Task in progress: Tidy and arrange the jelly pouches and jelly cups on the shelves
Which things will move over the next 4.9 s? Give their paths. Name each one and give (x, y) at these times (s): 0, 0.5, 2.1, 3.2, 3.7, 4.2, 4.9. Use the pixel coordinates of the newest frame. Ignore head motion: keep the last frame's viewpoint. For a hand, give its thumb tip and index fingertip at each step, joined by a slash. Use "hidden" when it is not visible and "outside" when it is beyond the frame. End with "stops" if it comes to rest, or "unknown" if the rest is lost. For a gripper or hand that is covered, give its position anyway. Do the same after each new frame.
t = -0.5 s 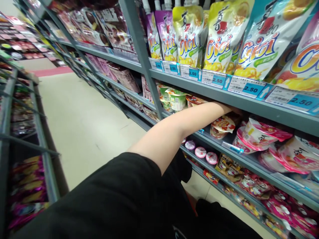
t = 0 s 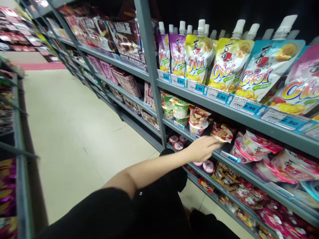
brown-lidded jelly cup: (199, 116) (199, 116) (199, 116) (199, 116) (199, 116) (199, 116) (209, 116)
left hand: (211, 151)/(216, 146) (170, 156)/(164, 149) (170, 151)/(168, 147) stops

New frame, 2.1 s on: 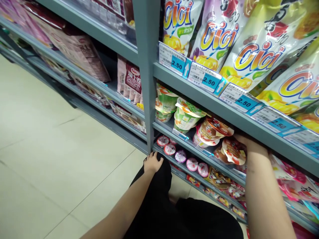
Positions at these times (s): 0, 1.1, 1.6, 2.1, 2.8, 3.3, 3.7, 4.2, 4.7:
pink-lidded jelly cup: (204, 138) (204, 138) (204, 138) (204, 138) (204, 138) (204, 138) (204, 138) (206, 133) (210, 197)
brown-lidded jelly cup: (215, 128) (215, 128) (215, 128) (215, 128) (232, 134) stops

